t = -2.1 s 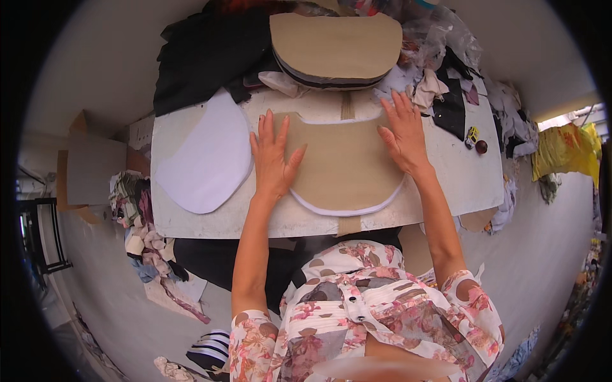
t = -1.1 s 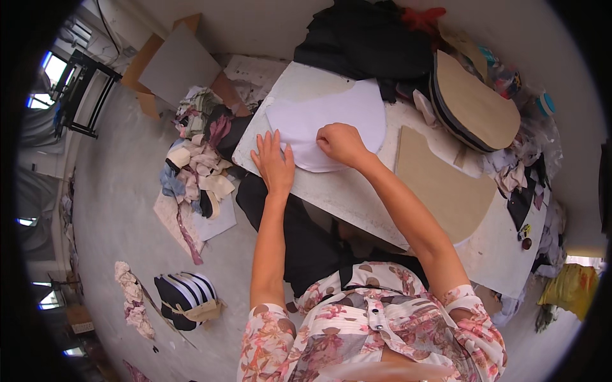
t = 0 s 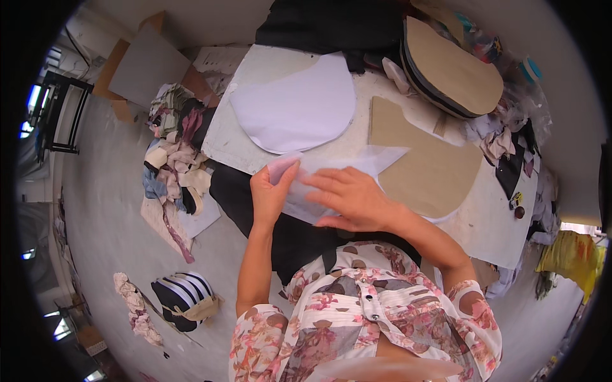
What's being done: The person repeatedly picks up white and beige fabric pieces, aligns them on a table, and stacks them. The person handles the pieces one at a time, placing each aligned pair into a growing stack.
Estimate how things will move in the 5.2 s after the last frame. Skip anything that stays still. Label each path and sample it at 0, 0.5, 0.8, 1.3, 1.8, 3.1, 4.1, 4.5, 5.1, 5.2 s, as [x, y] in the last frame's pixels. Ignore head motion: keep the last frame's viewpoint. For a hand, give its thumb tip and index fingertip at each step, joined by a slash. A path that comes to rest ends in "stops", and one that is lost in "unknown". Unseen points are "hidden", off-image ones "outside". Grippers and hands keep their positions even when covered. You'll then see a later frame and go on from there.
sheer white fabric piece: [330, 177] [387, 195] [435, 188] [435, 170] [443, 170] [470, 179] [470, 179] [470, 179] hidden hidden
beige fabric piece: [451, 69] [451, 69] [451, 69] [451, 69] [451, 69] [446, 84] [458, 145] [439, 173] [423, 170] [422, 171]
left hand: [296, 167]/[294, 160] [288, 175]/[290, 175] [361, 126]/[364, 129] [372, 117]/[363, 117] [371, 117]/[361, 108] [397, 71]/[403, 80] [379, 75]/[386, 73] [371, 106]/[378, 106] [380, 109]/[363, 112] [379, 108]/[363, 110]
right hand: [322, 215]/[314, 196] [448, 202]/[453, 195] [477, 178]/[476, 179] [468, 163]/[469, 170] [468, 160]/[476, 159] [439, 123]/[440, 119] [517, 150]/[509, 138] [496, 170]/[487, 162] [466, 159]/[474, 165] [466, 158]/[473, 165]

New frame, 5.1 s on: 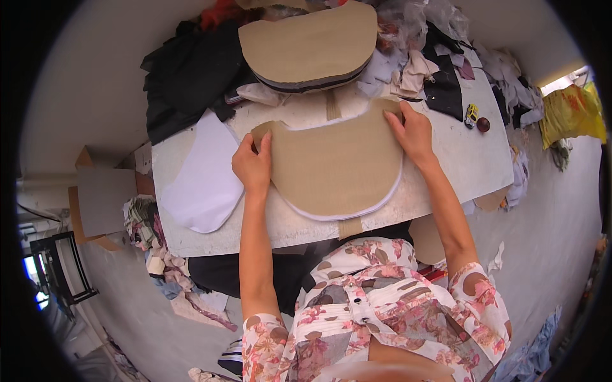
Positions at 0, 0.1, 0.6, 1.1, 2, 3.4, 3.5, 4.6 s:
beige fabric piece: [335, 167] [335, 168] [321, 163] [321, 163] [321, 163] [321, 163] [321, 163] hidden
sheer white fabric piece: [203, 179] [203, 179] [203, 179] [203, 179] [196, 190] [263, 235] [270, 232] [335, 167]
left hand: [268, 134]/[258, 147] [268, 135]/[258, 144] [295, 152]/[276, 124] [281, 166]/[266, 145] [200, 211]/[185, 207] [180, 263]/[181, 257] [186, 257]/[188, 252] [266, 144]/[258, 147]
right hand: [385, 115]/[398, 114] [384, 114]/[398, 114] [368, 137]/[373, 102] [333, 120]/[334, 110] [210, 183]/[211, 183] [344, 168]/[342, 167] [361, 162]/[357, 163] [389, 123]/[396, 121]

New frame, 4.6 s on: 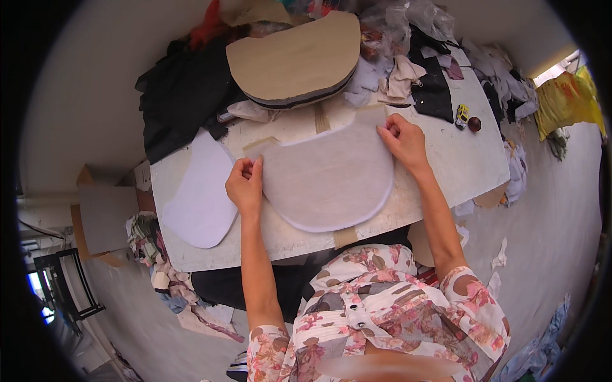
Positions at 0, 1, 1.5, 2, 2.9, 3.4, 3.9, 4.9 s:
beige fabric piece: [295, 60] [295, 60] [291, 97] [276, 124] [326, 194] [324, 181] [326, 177] [303, 190]
left hand: [260, 159]/[253, 162] [269, 156]/[254, 135] [239, 108]/[251, 102] [212, 124]/[212, 115] [227, 180]/[237, 170] [258, 152]/[254, 168] [262, 151]/[251, 158] [179, 217]/[176, 198]
right hand: [380, 131]/[387, 128] [290, 90]/[294, 81] [307, 126]/[300, 119] [349, 67]/[345, 59] [416, 128]/[403, 122] [375, 120]/[381, 114] [370, 118]/[381, 107] [281, 166]/[279, 160]

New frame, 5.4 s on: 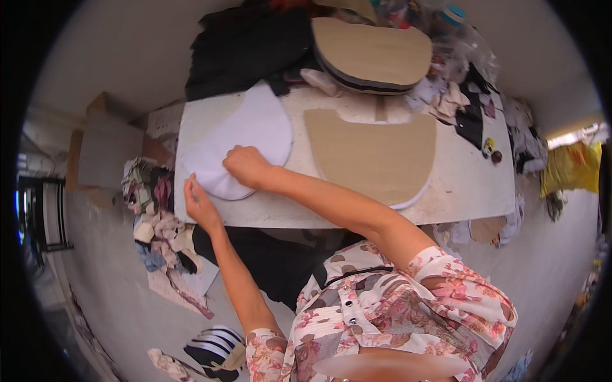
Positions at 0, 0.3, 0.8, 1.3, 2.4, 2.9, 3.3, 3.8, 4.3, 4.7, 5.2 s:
sheer white fabric piece: [243, 140] [230, 148] [227, 157] [249, 184] [379, 182] [375, 164] [375, 163] [381, 163] stops
beige fabric piece: [371, 53] [371, 53] [371, 53] [371, 53] [371, 53] [371, 53] [371, 53] [371, 53] [371, 53] [371, 64] [364, 96]
left hand: [193, 182]/[193, 175] [210, 178]/[197, 171] [209, 191]/[219, 182] [234, 195]/[230, 190] [305, 141]/[306, 145] [309, 129]/[302, 132] [309, 128]/[302, 131] [342, 152]/[333, 123] [335, 129]/[323, 104] [314, 80]/[330, 86] [329, 79]/[327, 71]
right hand: [234, 169]/[234, 169] [236, 163]/[239, 163] [250, 151]/[252, 154] [257, 201]/[246, 193] [437, 146]/[436, 147] [423, 134]/[427, 137] [422, 132]/[429, 132] [395, 150]/[403, 122] [365, 75]/[370, 70] [375, 98]/[377, 97] [403, 77]/[394, 65]

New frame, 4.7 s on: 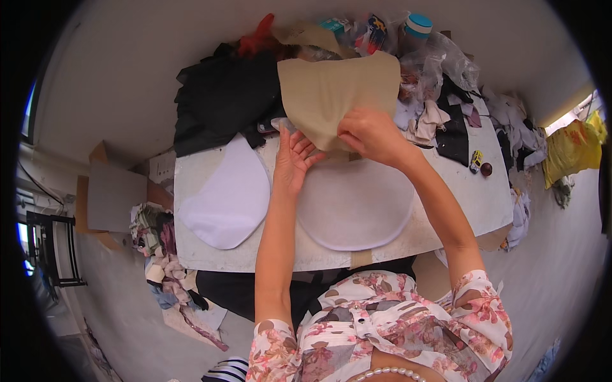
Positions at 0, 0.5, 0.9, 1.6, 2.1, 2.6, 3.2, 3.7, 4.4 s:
beige fabric piece: [337, 103] [332, 139] [342, 150] [354, 207] [358, 208] [353, 206] [351, 204] stops
left hand: [285, 127]/[304, 128] [291, 132]/[288, 123] [246, 145]/[260, 137] [275, 181]/[285, 173] [275, 185]/[286, 177] [284, 172]/[292, 176] [293, 167]/[281, 179] [292, 165]/[280, 173] [292, 165]/[281, 173]
right hand: [345, 137]/[347, 136] [374, 108]/[362, 97] [428, 114]/[420, 105] [433, 164]/[425, 154] [437, 168]/[429, 164] [421, 160]/[416, 159] [408, 153]/[412, 152] [408, 153]/[414, 147] [404, 227]/[405, 224]

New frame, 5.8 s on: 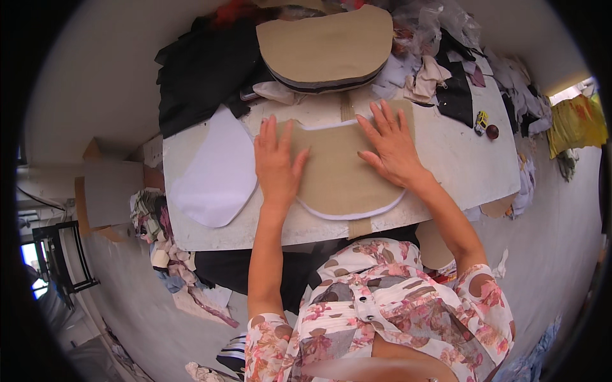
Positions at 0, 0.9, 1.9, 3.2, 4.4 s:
sheer white fabric piece: [216, 172] [216, 172] [217, 128] [342, 212] [352, 167]
left hand: [307, 151]/[290, 124] [197, 211]/[193, 200] [211, 203]/[194, 200] [268, 197]/[271, 195] [310, 151]/[294, 126]
right hand: [363, 153]/[362, 117] [285, 143]/[282, 136] [226, 95]/[223, 104] [400, 163]/[405, 156] [383, 136]/[391, 103]

